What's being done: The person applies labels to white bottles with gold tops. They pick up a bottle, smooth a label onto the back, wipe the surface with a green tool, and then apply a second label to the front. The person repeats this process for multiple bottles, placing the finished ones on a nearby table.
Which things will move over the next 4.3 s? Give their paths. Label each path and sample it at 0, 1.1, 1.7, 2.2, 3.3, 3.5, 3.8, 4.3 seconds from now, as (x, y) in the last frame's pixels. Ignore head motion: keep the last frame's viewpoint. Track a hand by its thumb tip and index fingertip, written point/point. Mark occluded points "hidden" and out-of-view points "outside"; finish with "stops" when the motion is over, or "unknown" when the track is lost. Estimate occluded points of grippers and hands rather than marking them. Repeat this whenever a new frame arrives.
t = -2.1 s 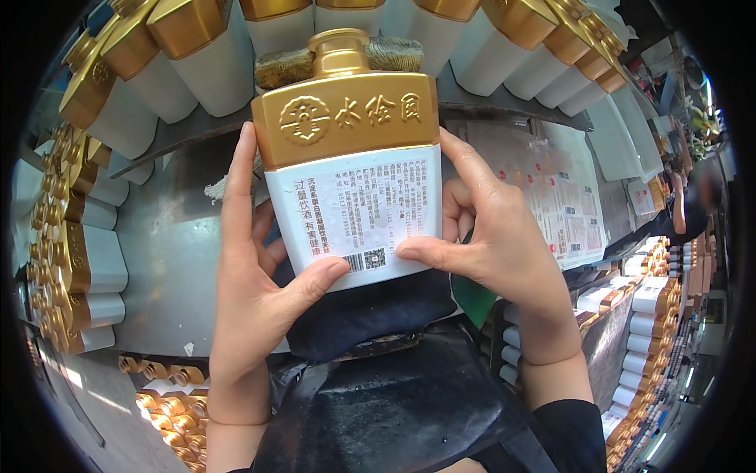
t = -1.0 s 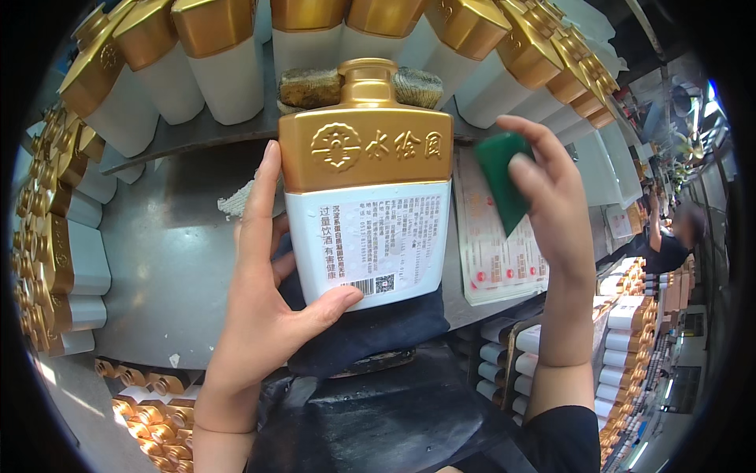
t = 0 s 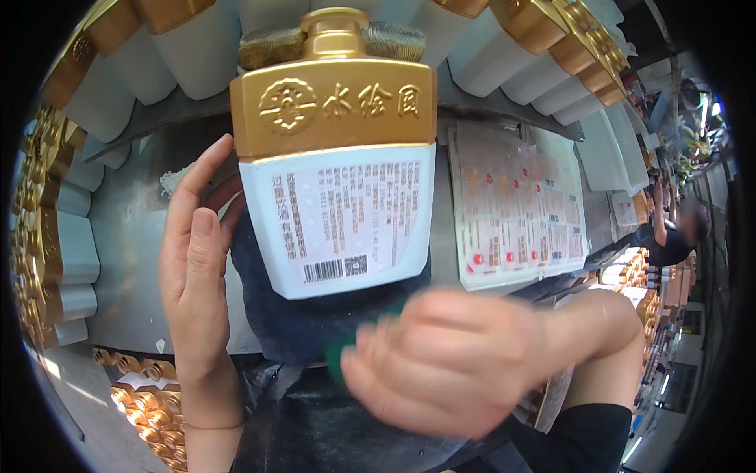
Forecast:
white bottle with gold top: (337, 166) (349, 161) (330, 149) (342, 164) (327, 162) stops
green plastic scraper: (345, 352) (451, 53) (563, 112) (570, 223) (549, 171) (547, 167) (548, 179) (590, 330)
front label with red logo: hidden hidden hidden hidden hidden hidden (530, 155) (521, 285)
left hand: (201, 196)/(223, 146) (338, 301)/(271, 182) (326, 267)/(378, 189) (327, 293)/(194, 167) (195, 260)/(180, 218) (199, 270)/(185, 228) (180, 264)/(174, 224) (492, 367)/(458, 194)
right hand: (394, 354)/(371, 350) outside outside (561, 185)/(558, 172) (524, 160)/(523, 144) (522, 149)/(522, 139) (536, 145)/(535, 138) (571, 256)/(560, 245)

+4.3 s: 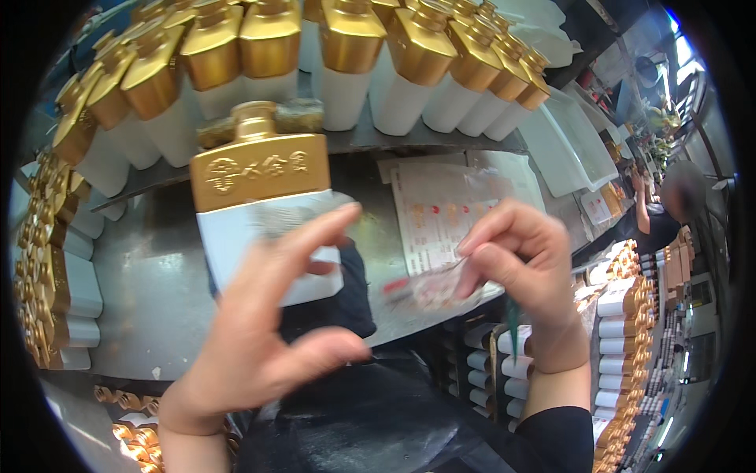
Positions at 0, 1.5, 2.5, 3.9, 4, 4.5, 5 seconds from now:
green plastic scraper: (514, 322) (378, 309) (365, 299) (386, 314) (398, 315) (396, 287) (372, 297)
front label with red logo: (428, 287) (275, 253) (276, 255) (270, 254) (272, 253) (272, 254) (282, 258)
left hand: (376, 348)/(344, 218) (239, 257)/(192, 179) (245, 228)/(192, 162) (255, 273)/(198, 176) (254, 277)/(191, 178) (218, 244)/(189, 169) (243, 216)/(197, 157)
right hand: (474, 254)/(463, 248) (337, 235)/(357, 193) (309, 235)/(345, 159) (318, 267)/(333, 185) (323, 271)/(339, 192) (348, 208)/(356, 156) (313, 225)/(346, 161)

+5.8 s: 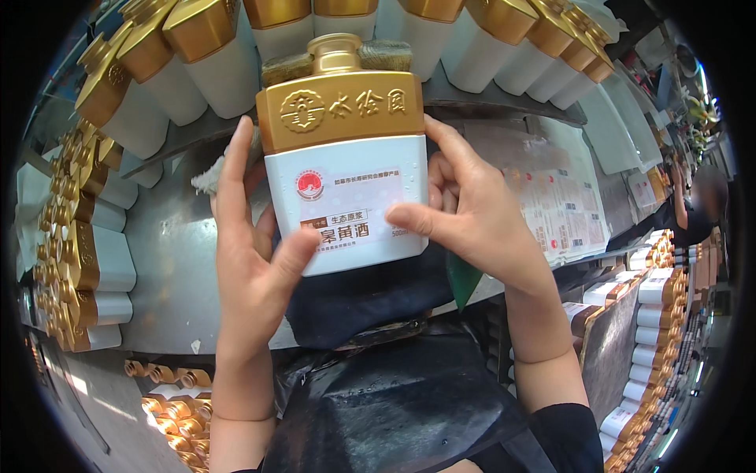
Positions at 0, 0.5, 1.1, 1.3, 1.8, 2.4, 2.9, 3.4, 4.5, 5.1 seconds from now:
green plastic scraper: (463, 279) (444, 288) (436, 287) (436, 288) (431, 282) (481, 259) (449, 254) (455, 255) (292, 126) (390, 154)
left hand: (310, 211)/(252, 125) (254, 217)/(243, 165) (259, 224)/(251, 177) (261, 227)/(252, 177) (256, 227)/(250, 180) (307, 198)/(250, 121) (317, 158)/(255, 96) (306, 162)/(268, 101) (278, 239)/(248, 171) (211, 221)/(224, 180)
right hand: (397, 195)/(411, 133) (452, 267)/(466, 244) (436, 263)/(451, 245) (436, 263)/(451, 245) (438, 258)/(450, 239) (434, 184)/(437, 147) (384, 181)/(414, 125) (390, 184)/(412, 135) (341, 195)/(310, 183) (424, 233)/(408, 206)

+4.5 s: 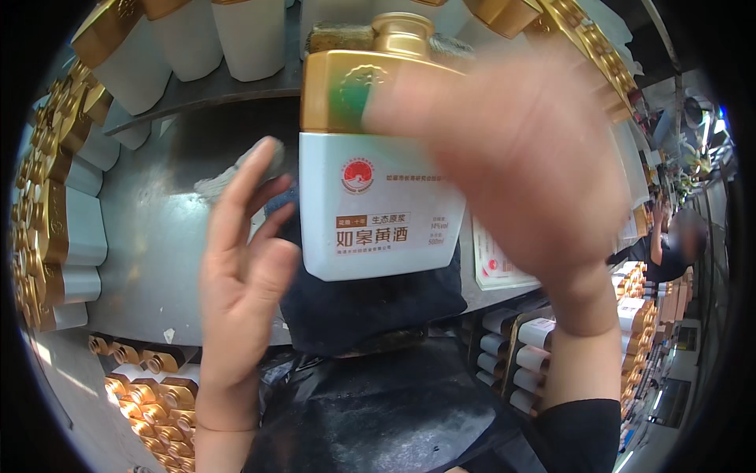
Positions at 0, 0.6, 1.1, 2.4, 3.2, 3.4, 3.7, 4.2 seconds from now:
green plastic scraper: (352, 104) (445, 159) (435, 274) (556, 172) (493, 153) (493, 153) (517, 133) (510, 132)
left hand: (299, 235)/(263, 146) (211, 201)/(228, 152) (188, 193)/(204, 152) (416, 36)/(392, 41) (378, 43)/(375, 29) (380, 59)/(375, 37) (378, 52)/(379, 40) (374, 60)/(374, 40)
right hand: (391, 196)/(369, 179) (465, 248)/(458, 220) (461, 280)/(451, 256) (494, 32)/(454, 54) (436, 59)/(445, 72) (435, 60)/(443, 72) (448, 51)/(443, 34) (421, 66)/(424, 48)

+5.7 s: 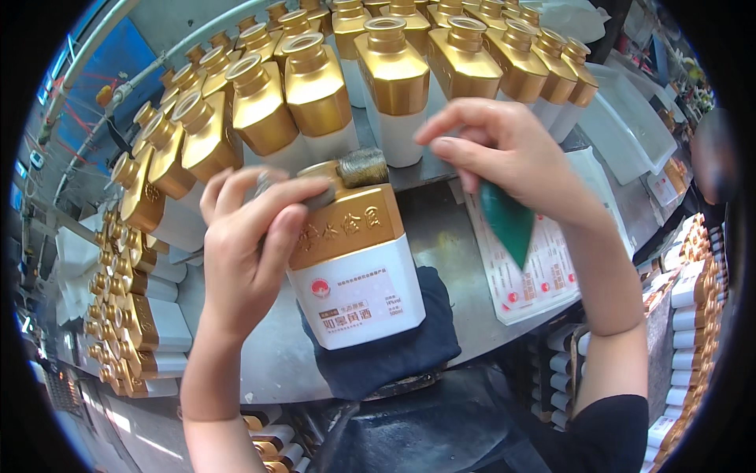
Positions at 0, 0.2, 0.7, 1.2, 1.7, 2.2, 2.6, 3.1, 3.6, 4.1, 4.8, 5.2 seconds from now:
white bottle with gold top: (351, 258) (351, 258) (342, 297) (668, 350) (658, 421) hidden hidden hidden hidden hidden hidden hidden
white bottle with gold top: hidden hidden hidden hidden hidden hidden (147, 341) (147, 328) (192, 317) (344, 256) (283, 290) (281, 291)
green plastic scraper: (508, 222) (484, 220) (345, 233) (670, 416) (665, 430) (669, 368) (612, 250) (545, 241) (556, 266) (616, 273) (579, 207) (572, 170)
left hand: (318, 205)/(323, 182) (278, 206)/(292, 194) (186, 207)/(224, 186) (518, 242)/(519, 231) (464, 171)/(442, 167) (463, 285)/(478, 242) (169, 329)/(136, 339) (154, 307)/(115, 332) (197, 321)/(174, 318) (305, 245)/(312, 226) (217, 262)/(225, 255) (221, 262)/(234, 256)
right hand: (431, 147)/(425, 148) (409, 154)/(399, 155) (236, 272)/(265, 227) unknown

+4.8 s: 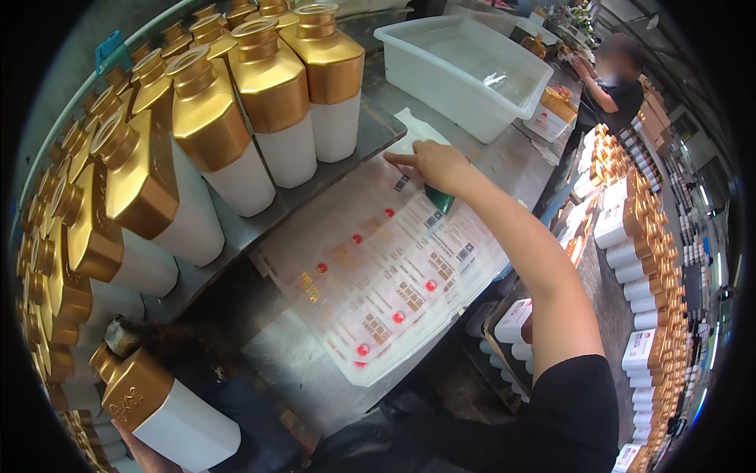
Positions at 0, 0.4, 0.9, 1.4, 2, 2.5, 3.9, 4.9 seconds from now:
white bottle with gold top: (168, 412) (167, 414) (165, 419) (172, 402) (181, 402) (181, 402) (203, 360) (198, 354)
green plastic scraper: (439, 197) (418, 158) (429, 164) (431, 164) (440, 160) (460, 210) (288, 461) (277, 447)
back label with barcode: (392, 177) (392, 177) (392, 177) (392, 175) (392, 174) (357, 203) (183, 431) (184, 430)
left hand: (111, 414)/(118, 396) (113, 412)/(124, 394) (125, 419)/(130, 406) (124, 427)/(123, 403) (120, 430)/(113, 409) (134, 434)/(125, 414) (155, 432)/(108, 386) (179, 453)/(116, 386)
right hand: (410, 169)/(394, 161) (393, 166)/(380, 133) (403, 167)/(396, 143) (408, 136)/(411, 135) (411, 155)/(409, 134) (431, 165)/(437, 163) (225, 425)/(189, 341) (219, 414)/(183, 337)

